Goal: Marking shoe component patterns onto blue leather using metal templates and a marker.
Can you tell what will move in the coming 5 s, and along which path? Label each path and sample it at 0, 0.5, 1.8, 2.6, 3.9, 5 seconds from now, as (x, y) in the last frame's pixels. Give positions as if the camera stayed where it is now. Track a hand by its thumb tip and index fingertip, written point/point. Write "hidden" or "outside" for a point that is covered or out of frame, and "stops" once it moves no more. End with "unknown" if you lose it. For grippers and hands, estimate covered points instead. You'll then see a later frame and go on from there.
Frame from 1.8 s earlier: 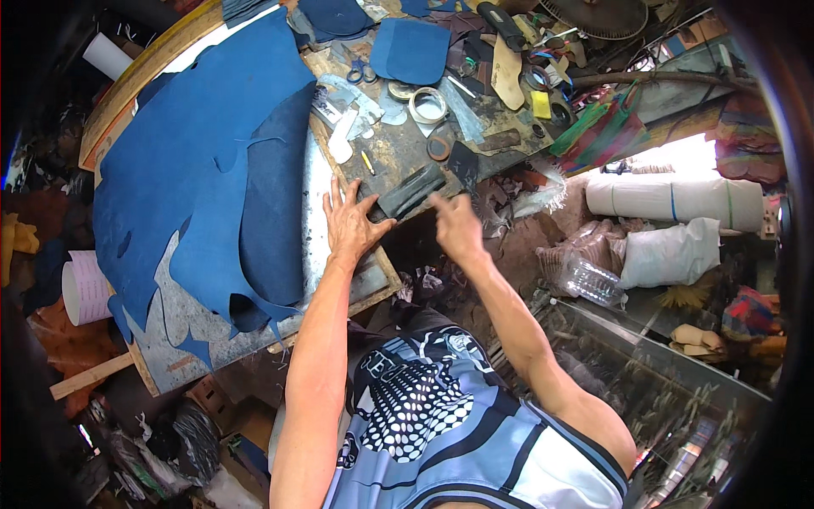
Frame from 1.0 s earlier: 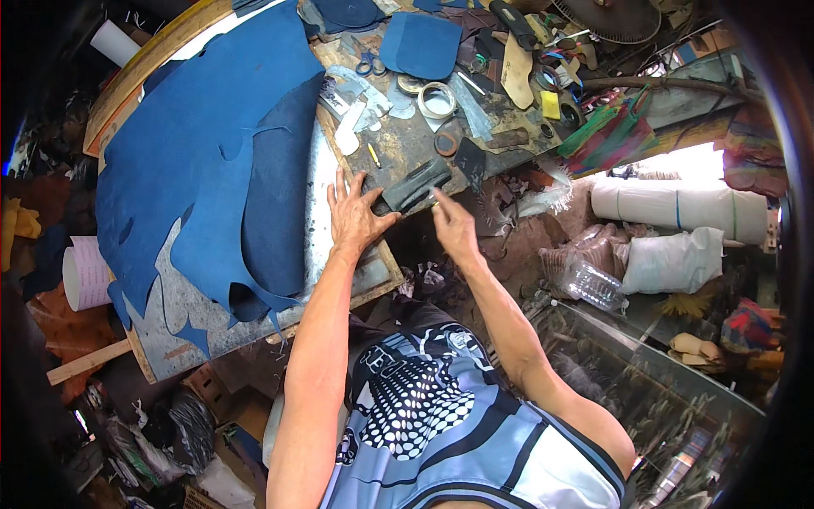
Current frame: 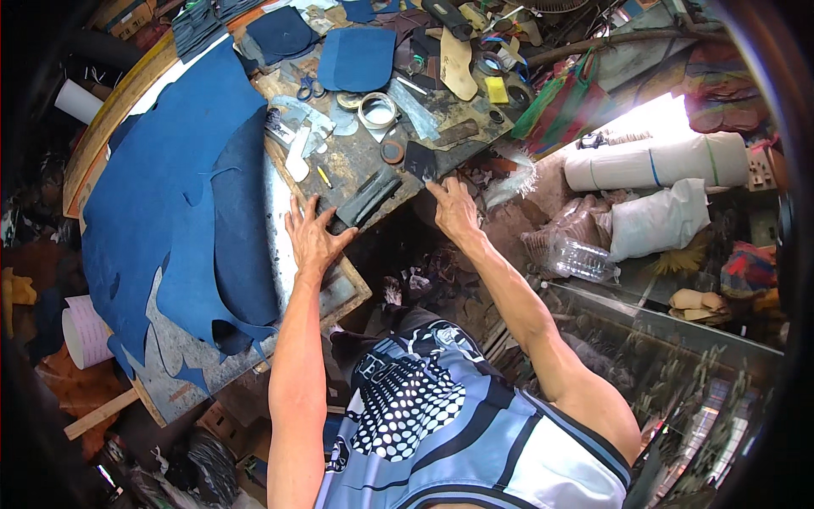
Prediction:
large blue leather hide: (175, 197) (175, 197) (142, 239) (151, 222) (186, 236) (167, 257)
slim cutting knife: (430, 183) (434, 207) (329, 331) (338, 246) (424, 215) (250, 320)
rounded metal pattern template: hidden hidden hidden hidden (215, 364) (231, 315)
left hand: (353, 233)/(333, 211) (349, 231)/(328, 210) (248, 309)/(213, 297) (151, 347)/(136, 350) (185, 364)/(192, 356) (224, 376)/(208, 374)
right hand: (442, 202)/(429, 185) (432, 200)/(431, 191) (302, 301)/(308, 304) (309, 223)/(321, 206) (397, 191)/(405, 185) (228, 311)/(233, 306)

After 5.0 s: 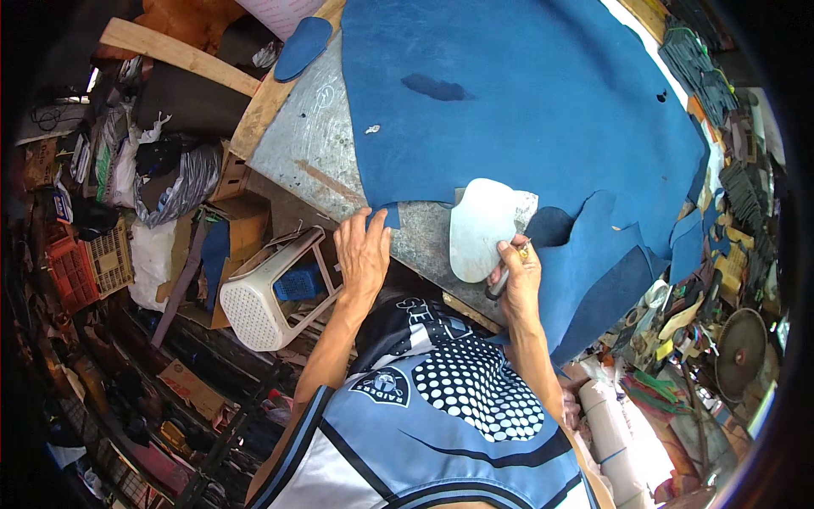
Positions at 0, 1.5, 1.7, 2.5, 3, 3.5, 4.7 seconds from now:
large blue leather hide: (515, 115) (527, 128) stops
slim cutting knife: (506, 276) (489, 382) (501, 382) (550, 304) (542, 268) (508, 279) (510, 274)
rounded metal pattern template: (482, 229) (522, 337) (534, 337) (554, 245) (534, 206) (499, 217) (495, 214)
left hand: (390, 232)/(380, 209) (452, 75)/(451, 46) (456, 46)/(445, 18) (425, 60)/(409, 29) (436, 285)/(454, 240) (400, 209)/(395, 165) (424, 239)/(434, 196)
right hand: (503, 242)/(504, 239) (522, 365)/(524, 365) (533, 366)/(536, 368) (563, 277)/(587, 265) (552, 235)/(569, 225) (522, 245)/(541, 238) (522, 241)/(537, 232)

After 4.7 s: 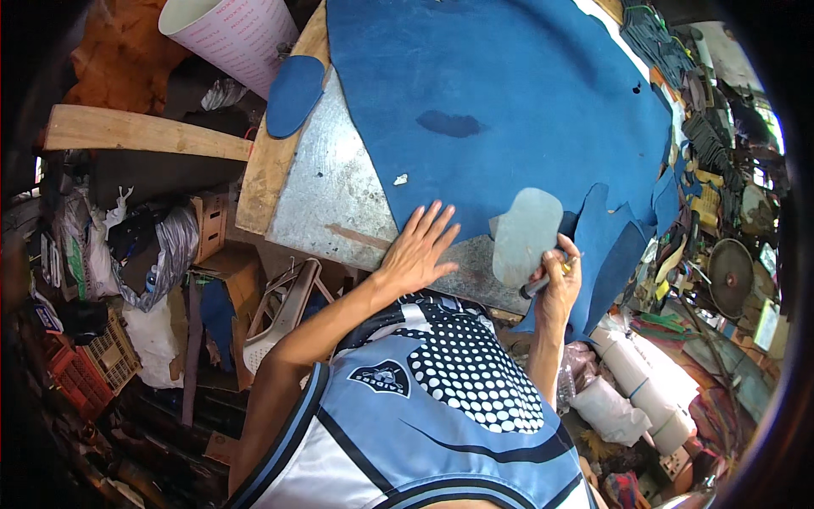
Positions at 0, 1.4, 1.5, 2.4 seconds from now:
slim cutting knife: (543, 280) (517, 277) (512, 276) (543, 229)
rounded metal pattern template: (527, 237) (500, 236) (495, 234) (488, 167)
left hand: (458, 266)/(456, 223) (399, 219)/(389, 189) (400, 224)/(392, 195) (375, 208)/(355, 180)
right hand: (548, 252)/(556, 238) (522, 249)/(527, 238) (517, 247)/(522, 235) (540, 225)/(549, 205)

